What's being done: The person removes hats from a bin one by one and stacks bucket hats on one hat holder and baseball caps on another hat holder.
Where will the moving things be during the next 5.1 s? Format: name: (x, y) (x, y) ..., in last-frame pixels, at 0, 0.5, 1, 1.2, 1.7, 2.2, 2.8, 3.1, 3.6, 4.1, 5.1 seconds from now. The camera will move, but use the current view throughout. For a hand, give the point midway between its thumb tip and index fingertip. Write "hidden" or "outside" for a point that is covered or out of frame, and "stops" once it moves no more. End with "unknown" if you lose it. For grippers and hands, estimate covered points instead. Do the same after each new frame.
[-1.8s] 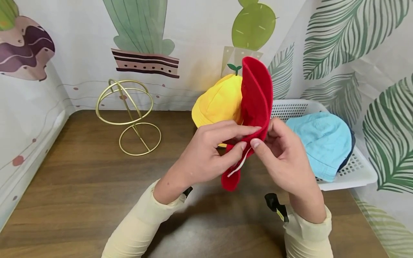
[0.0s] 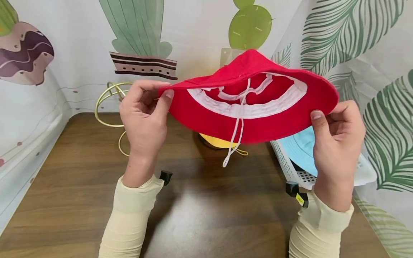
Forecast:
red bucket hat: (248, 97) (247, 86) (240, 85) (241, 87) (244, 85) (244, 87) (228, 90) (227, 92) (225, 95) (224, 100) (224, 107)
left hand: (165, 86) (164, 88) (154, 86) (157, 88) (168, 90) (175, 86) (179, 85) (182, 88) (185, 94) (187, 103) (189, 109)
right hand: (312, 110) (305, 105) (311, 116) (311, 110) (302, 107) (292, 101) (269, 97) (265, 97) (257, 101) (251, 110) (246, 117)

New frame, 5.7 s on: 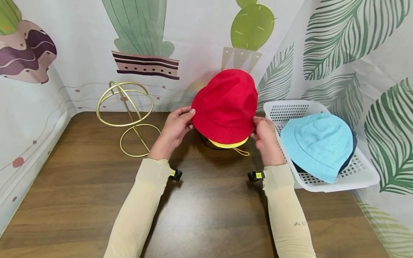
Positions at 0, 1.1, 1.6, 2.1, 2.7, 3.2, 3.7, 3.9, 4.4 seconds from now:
left hand: (191, 110) (181, 99) (200, 103) (229, 124) (256, 148) (276, 162) (288, 173) (289, 177) (290, 179)
right hand: (248, 118) (257, 112) (281, 106) (299, 98) (322, 97) (341, 101) (346, 109) (351, 114) (345, 121)

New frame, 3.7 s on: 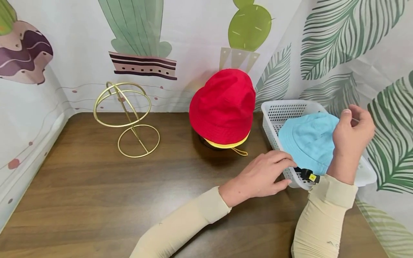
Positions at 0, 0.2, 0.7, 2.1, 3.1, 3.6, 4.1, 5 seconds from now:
light blue bucket hat: (310, 141) (310, 141) (312, 141) (314, 132) (324, 125) (311, 124) (289, 112) (261, 100)
left hand: (287, 173) (287, 176) (288, 178) (287, 177) (281, 166) (266, 134) (253, 126) (244, 126)
right hand: (344, 108) (348, 114) (343, 121) (333, 114) (363, 108) (366, 110) (343, 105) (270, 130)

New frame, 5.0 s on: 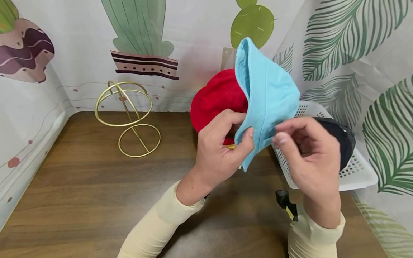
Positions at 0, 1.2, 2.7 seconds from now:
light blue bucket hat: (266, 100) (310, 101) hidden
left hand: (247, 126) (263, 135) unknown
right hand: (273, 131) (265, 130) unknown

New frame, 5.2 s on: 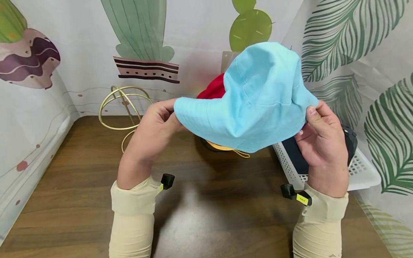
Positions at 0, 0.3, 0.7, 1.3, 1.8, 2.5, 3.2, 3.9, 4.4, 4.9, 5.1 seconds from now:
light blue bucket hat: (255, 100) (250, 100) (243, 93) (231, 89) (227, 92) (227, 96) (227, 101) (227, 106) stops
left hand: (190, 111) (179, 99) (176, 87) (176, 83) (181, 86) (187, 96) (189, 102) (190, 110) stops
right hand: (302, 107) (299, 108) (295, 103) (278, 94) (265, 93) (257, 100) (254, 110) (254, 115) (252, 118) (250, 114) (251, 114)

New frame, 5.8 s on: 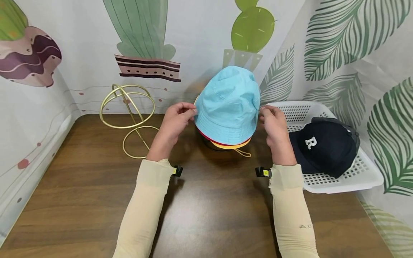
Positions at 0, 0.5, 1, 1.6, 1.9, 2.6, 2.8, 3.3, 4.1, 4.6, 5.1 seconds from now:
black baseball cap with a white R: (324, 147) (324, 147) (324, 147) (324, 147) (324, 147) (324, 147) (324, 147) (321, 148) (319, 146) (326, 145) (333, 147)
left hand: (192, 110) (200, 111) (225, 126) (260, 154) (273, 165) (289, 176) (291, 176) stops
right hand: (259, 107) (275, 101) (297, 96) (315, 99) (328, 101) (348, 114) (351, 117) (346, 124) (337, 135) (334, 127) (332, 121)

